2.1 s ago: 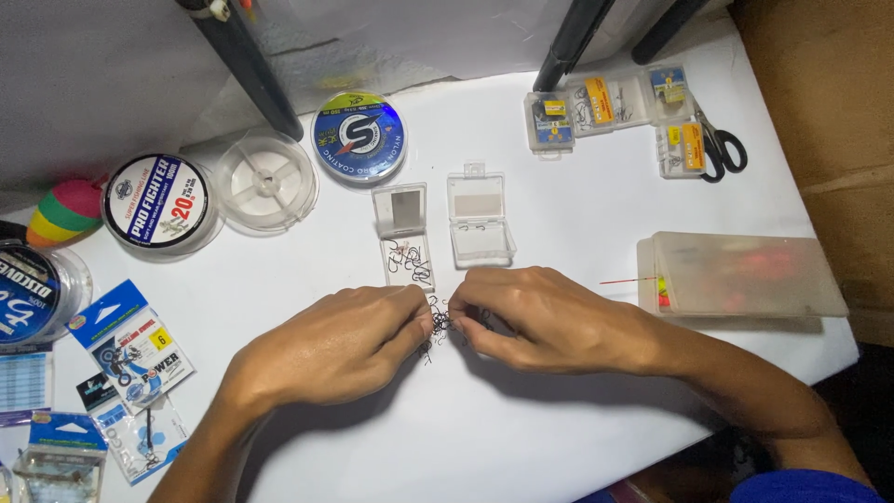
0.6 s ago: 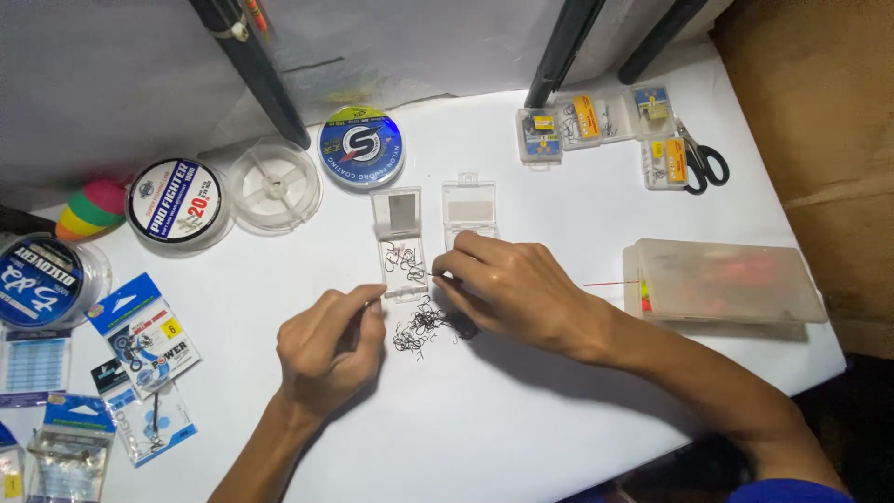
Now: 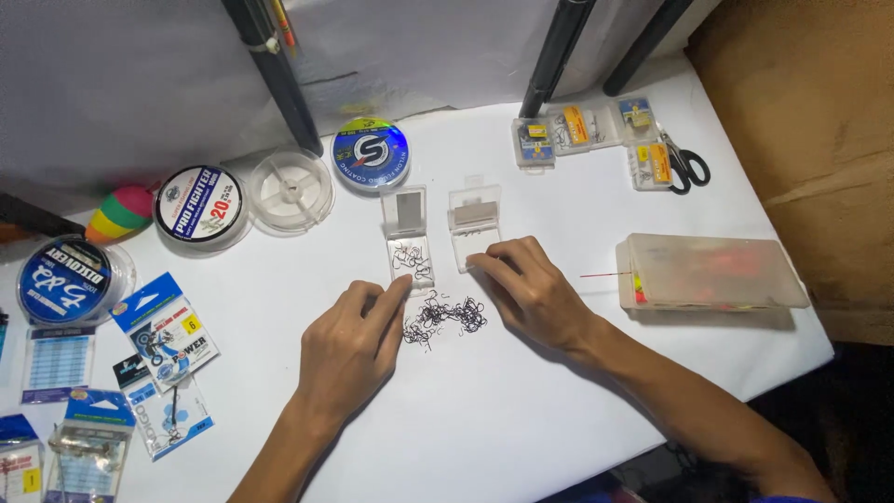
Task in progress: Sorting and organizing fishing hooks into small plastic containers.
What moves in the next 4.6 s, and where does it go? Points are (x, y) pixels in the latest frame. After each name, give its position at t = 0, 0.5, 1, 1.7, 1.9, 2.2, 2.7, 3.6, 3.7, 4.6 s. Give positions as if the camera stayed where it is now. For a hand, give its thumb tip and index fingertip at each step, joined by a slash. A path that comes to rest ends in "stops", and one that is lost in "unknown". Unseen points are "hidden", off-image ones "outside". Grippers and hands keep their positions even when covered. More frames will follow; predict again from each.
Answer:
clear plastic hook box with dark grey lid label: (408, 240) (370, 220) stops
clear plastic hook box with beige lid label: (476, 229) (416, 201) stops
pile of black fishing hooks: (444, 319) (444, 319) (449, 322) (427, 302) stops
left hand: (398, 302)/(405, 282) (370, 269)/(370, 261) (430, 345)/(423, 307) (392, 302)/(396, 287) (367, 294)/(384, 281) (377, 309)/(385, 296) (385, 325)/(389, 313) (351, 261)/(357, 262) (349, 253)/(354, 252) (365, 280)/(374, 272)
right hand: (488, 271)/(470, 262) (442, 245)/(426, 240) (456, 362)/(441, 296) (440, 290)/(437, 278) (442, 290)/(437, 276) (441, 291)/(436, 276) (442, 272)/(431, 258) (441, 282)/(440, 275) (440, 284)/(441, 279) (393, 234)/(376, 221)

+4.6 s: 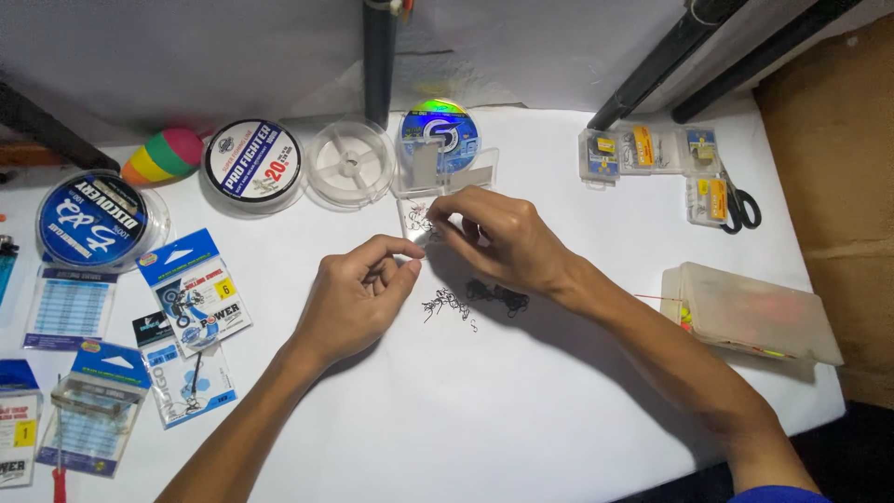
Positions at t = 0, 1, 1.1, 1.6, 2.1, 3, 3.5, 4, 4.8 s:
left hand: (411, 268)/(420, 260) (424, 320)/(419, 314) (425, 318)/(416, 315) (402, 297)/(407, 306) (406, 276)/(410, 260) (437, 312)/(437, 301) (436, 313)/(430, 303) (439, 304)/(435, 296) (446, 307)/(439, 310)
right hand: (445, 224)/(430, 209) (474, 329)/(470, 320) (476, 328)/(473, 321) (475, 332)/(476, 328) (485, 316)/(481, 304) (501, 272)/(501, 251) (487, 312)/(488, 304) (497, 271)/(500, 264) (480, 317)/(478, 301)

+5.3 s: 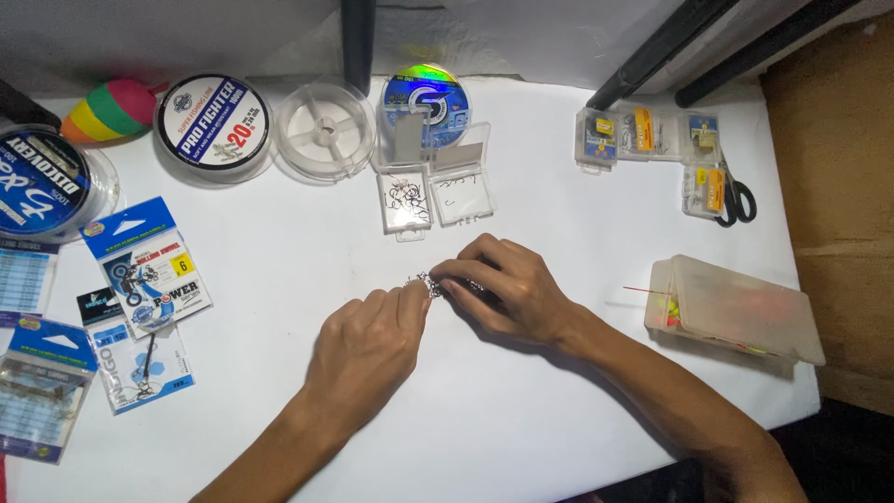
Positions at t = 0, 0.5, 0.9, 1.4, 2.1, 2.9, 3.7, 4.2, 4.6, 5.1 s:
pile of black fishing hooks: (439, 286) (450, 288) (452, 285) (460, 276) stops
left hand: (415, 298)/(408, 295) (395, 284)/(395, 279) (369, 214)/(383, 220) (404, 291)/(395, 283) (414, 266)/(403, 263) (398, 264)/(389, 276) (388, 260)/(388, 276) (386, 269)/(384, 275) (387, 275)/(412, 274) (409, 203)/(413, 220)
right hand: (447, 289)/(438, 273) (447, 298)/(441, 285) (448, 283)/(446, 279) (428, 211)/(421, 200) (443, 287)/(434, 271) (443, 272)/(436, 260) (441, 270)/(442, 262) (450, 267)/(448, 253) (469, 223)/(460, 211) (479, 236)/(465, 221)

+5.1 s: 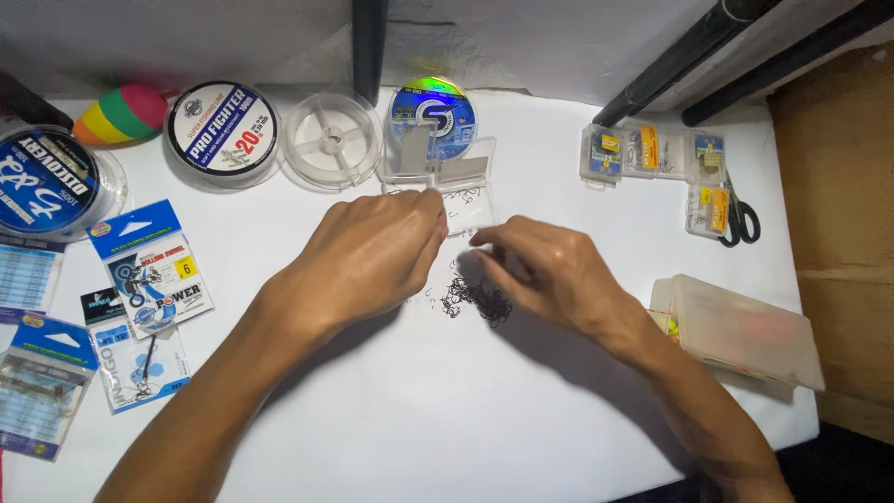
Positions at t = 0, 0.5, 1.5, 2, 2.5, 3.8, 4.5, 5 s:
left hand: (420, 223)/(423, 239) (436, 262)/(437, 260) (375, 301)/(383, 304) (436, 222)/(434, 231) (407, 283)/(413, 292) (453, 294)/(445, 303) (465, 296)/(459, 287) (466, 282)/(468, 280)
right hand: (487, 256)/(474, 241) (472, 270)/(463, 260) (460, 269)/(452, 255) (466, 269)/(465, 259) (494, 246)/(484, 231) (512, 220)/(493, 202) (504, 280)/(495, 274) (497, 269)/(494, 264)

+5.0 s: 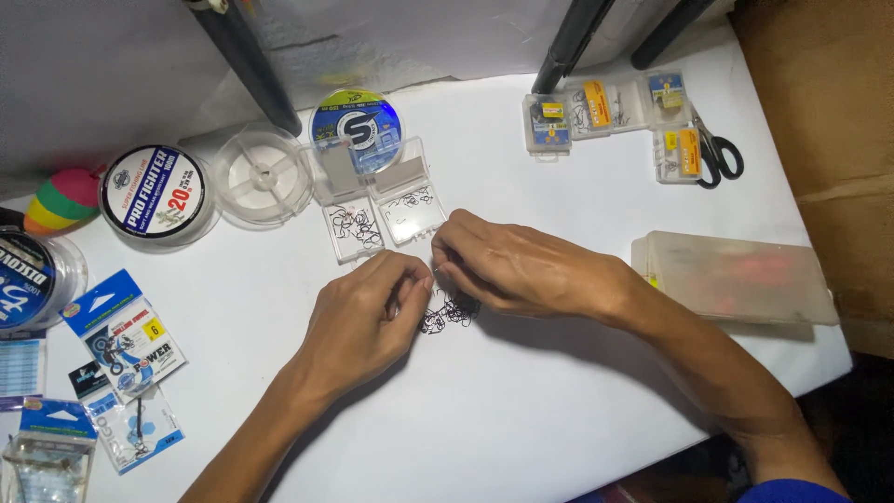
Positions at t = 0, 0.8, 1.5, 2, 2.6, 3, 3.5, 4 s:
left hand: (423, 284)/(426, 281) (398, 252)/(400, 246) (407, 289)/(402, 295) (365, 219)/(376, 207) (361, 250)/(369, 242) (422, 284)/(412, 278) (431, 277)/(410, 291) (402, 240)/(398, 248)
right hand: (447, 266)/(450, 260) (456, 269)/(449, 259) (444, 242)/(435, 230) (413, 225)/(400, 210) (390, 224)/(354, 195) (456, 286)/(453, 273) (463, 303)/(461, 294) (467, 290)/(464, 275)

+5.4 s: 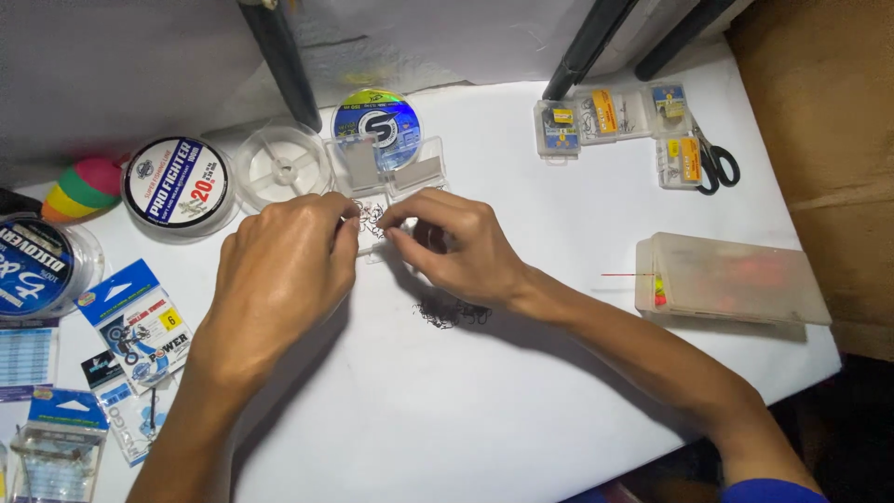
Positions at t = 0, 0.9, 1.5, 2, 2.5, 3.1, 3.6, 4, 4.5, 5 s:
left hand: (348, 228)/(350, 235) (419, 294)/(420, 292) (410, 212)/(415, 217) (381, 308)/(375, 325) (384, 292)/(375, 307) (386, 293)/(375, 308) (391, 295)/(378, 308) (389, 300)/(385, 304) (388, 308)/(398, 304) (371, 286)/(382, 291)
right hand: (392, 234)/(385, 224) (464, 293)/(464, 287) (460, 283)/(452, 275) (387, 211)/(380, 205) (436, 208)/(422, 201) (423, 214)/(418, 196) (447, 215)/(428, 206) (405, 204)/(394, 197) (455, 295)/(441, 285) (462, 289)/(439, 275)

